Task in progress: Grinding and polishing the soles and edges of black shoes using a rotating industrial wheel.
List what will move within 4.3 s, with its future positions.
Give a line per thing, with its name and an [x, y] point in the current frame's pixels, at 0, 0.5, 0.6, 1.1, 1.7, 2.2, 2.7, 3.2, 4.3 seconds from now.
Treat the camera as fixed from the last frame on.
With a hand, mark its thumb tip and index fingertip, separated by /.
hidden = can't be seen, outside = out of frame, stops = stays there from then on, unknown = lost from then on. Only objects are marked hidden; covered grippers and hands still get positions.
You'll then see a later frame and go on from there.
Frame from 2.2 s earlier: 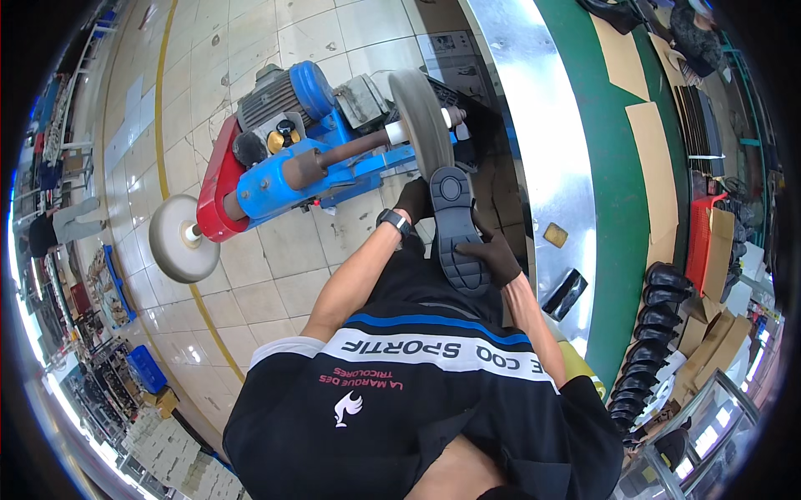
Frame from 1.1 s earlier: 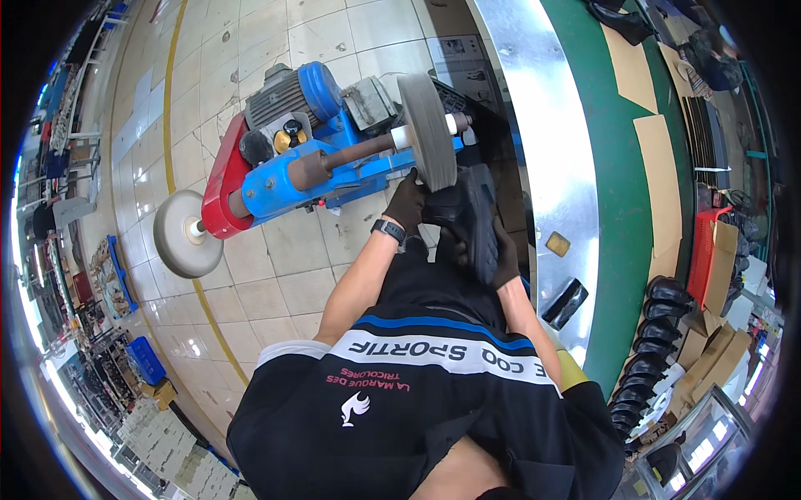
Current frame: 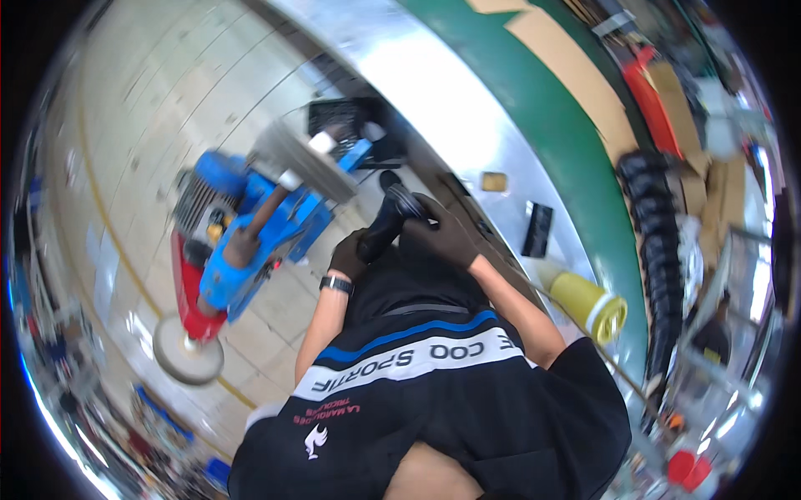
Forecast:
black ankle boot: [393, 219] [584, 118] [614, 124] [625, 149] [635, 152] stops
left hand: [371, 253]/[371, 230] [525, 130]/[539, 117] [492, 139]/[503, 127] [394, 166]/[393, 159] [432, 140]/[437, 117] [425, 149]/[431, 129] [409, 188]/[417, 173] [402, 216]/[413, 207] [386, 103]/[379, 88]
right hand: [413, 224]/[420, 192] [569, 169]/[562, 160] [595, 155]/[589, 147] [598, 154]/[606, 160] [463, 252]/[459, 256] [432, 273]/[422, 273] [439, 328]/[450, 314] [541, 295]/[533, 292] [509, 43]/[513, 40]

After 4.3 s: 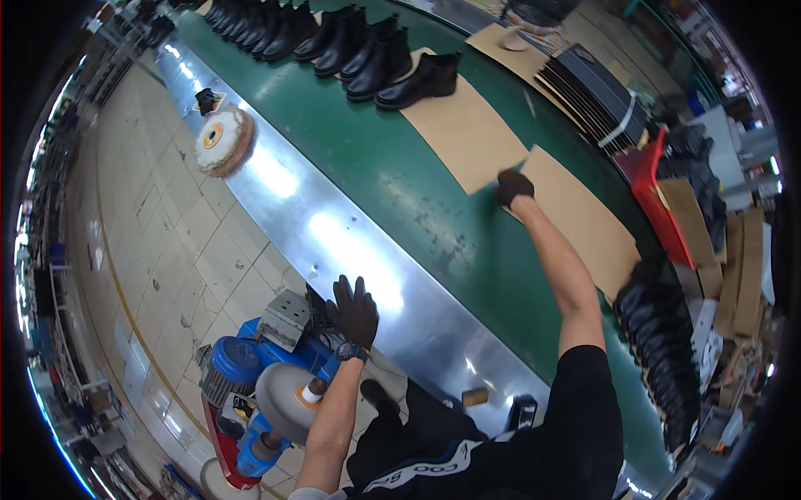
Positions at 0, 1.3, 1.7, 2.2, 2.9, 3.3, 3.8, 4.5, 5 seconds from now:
black ankle boot: [422, 81] [425, 330] [398, 401] [350, 435] [342, 447] [338, 441] [332, 453] [335, 441] [357, 436]
black polishing compound bar: [522, 414] [522, 414] [522, 414] [522, 414] [499, 389] [366, 401] [364, 409] [523, 372] [495, 441]
left hand: [367, 302]/[357, 285] [390, 318]/[418, 313] [391, 389]/[407, 382] [345, 422]/[359, 418] [310, 440]/[330, 434] [307, 434]/[330, 429] [300, 446]/[324, 441] [290, 444]/[306, 432] [280, 469]/[289, 450]
right hand: [491, 188]/[496, 178] outside unknown

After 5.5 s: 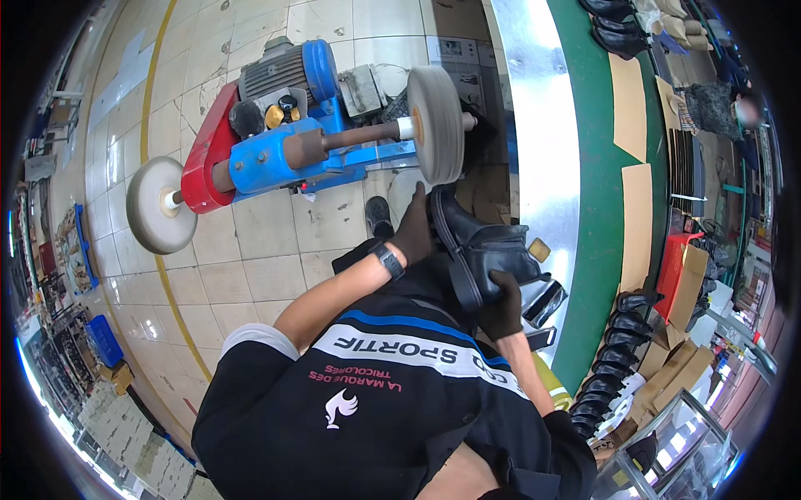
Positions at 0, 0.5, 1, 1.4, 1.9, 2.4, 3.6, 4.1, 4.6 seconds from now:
black ankle boot: [482, 250] [456, 208] [442, 234] [432, 209] [469, 211] [431, 202] [448, 218] [448, 222] [440, 231]
left hand: [427, 182]/[453, 193] [409, 147]/[447, 155] [400, 170]/[431, 180] [417, 172]/[446, 175] [412, 167]/[430, 166] [422, 140]/[415, 145] [409, 181]/[414, 180] [408, 183]/[416, 186] [410, 193]/[417, 188]
right hand: [495, 274]/[478, 258] [458, 213]/[449, 207] [450, 267]/[460, 217] [450, 233]/[441, 192] [490, 216]/[478, 213] [459, 212]/[440, 211] [451, 204]/[432, 209] [448, 228]/[456, 214] [463, 254]/[453, 211]

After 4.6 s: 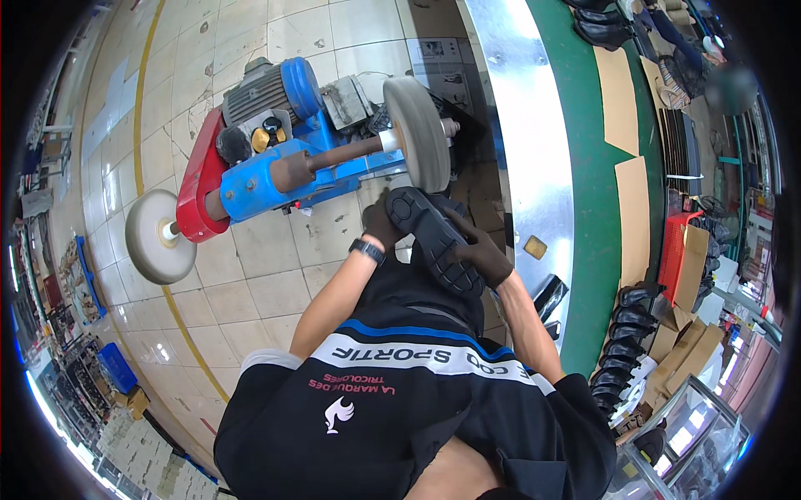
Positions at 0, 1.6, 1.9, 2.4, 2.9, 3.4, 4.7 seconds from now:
black ankle boot: [433, 239] [448, 219] [434, 193] [429, 202] [525, 246] [635, 281] [637, 288]
left hand: [400, 202]/[407, 196] [421, 188]/[429, 175] [408, 184]/[413, 174] [406, 192]/[399, 190] [511, 227]/[514, 227] [588, 159]/[586, 154] [490, 140]/[495, 124]
right hand: [456, 262]/[444, 218] [476, 238]/[438, 212] [458, 205]/[436, 184] [441, 205]/[428, 195] [504, 304]/[524, 281] [618, 298]/[618, 279] [601, 76]/[606, 76]

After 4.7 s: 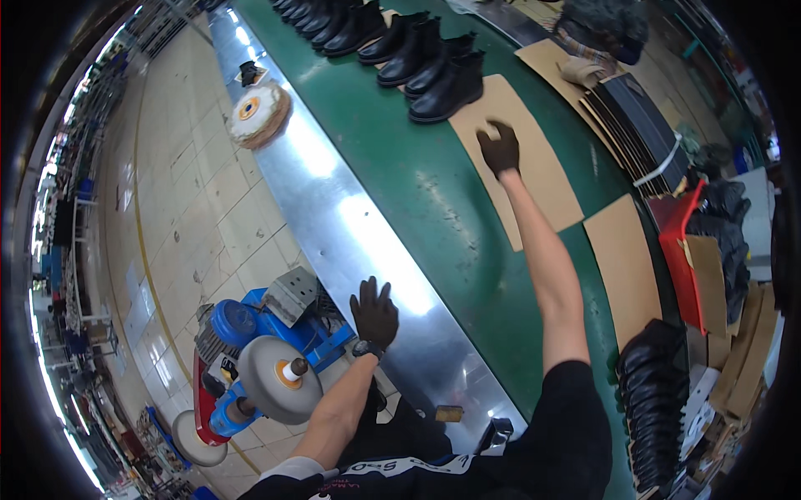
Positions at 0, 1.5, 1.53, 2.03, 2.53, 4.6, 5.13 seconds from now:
black ankle boot: [448, 91] [422, 343] [426, 342] [405, 406] [388, 446] [371, 408] [335, 406]
left hand: [388, 305]/[386, 286] [390, 309]/[432, 302] [386, 313]/[430, 307] [381, 405]/[399, 391] [371, 466]/[350, 414] [369, 382]/[358, 365] [300, 386]/[303, 384]
right hand: [478, 132]/[489, 122] [437, 480]/[411, 486] [440, 476]/[418, 478] [480, 455]/[454, 362] [455, 445]/[429, 415] [373, 435]/[375, 416] [371, 382]/[365, 386]

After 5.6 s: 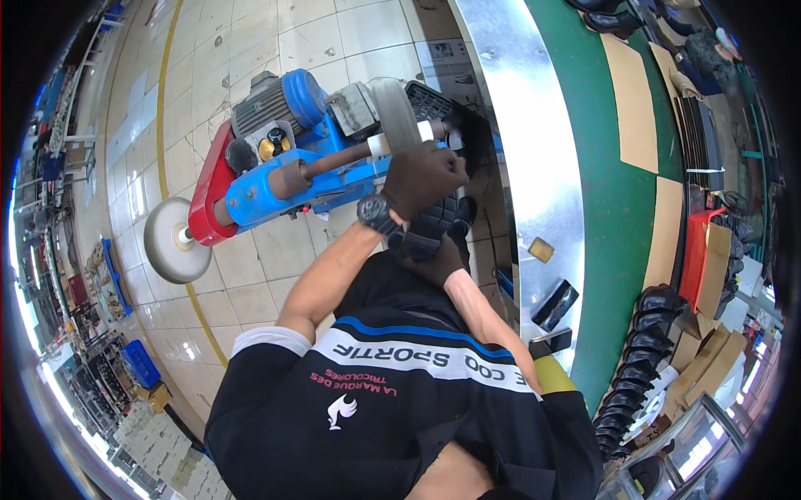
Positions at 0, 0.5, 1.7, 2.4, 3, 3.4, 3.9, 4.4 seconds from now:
black ankle boot: [433, 222] [442, 222] [436, 243] [446, 230] [453, 239] [434, 215] [412, 223] [514, 220]
left hand: [457, 167]/[450, 168] [454, 284]/[459, 270] [396, 213]/[402, 201] [417, 202]/[420, 187] [399, 189]/[423, 203] [395, 201]/[405, 190] [381, 235]/[390, 226] [519, 196]/[527, 189]
right hand: [407, 259]/[416, 229] [455, 231]/[435, 232] [445, 269]/[446, 221] [456, 248]/[435, 232] [480, 254]/[442, 240] [447, 209]/[425, 206] [430, 211]/[424, 204] [532, 280]/[542, 264]

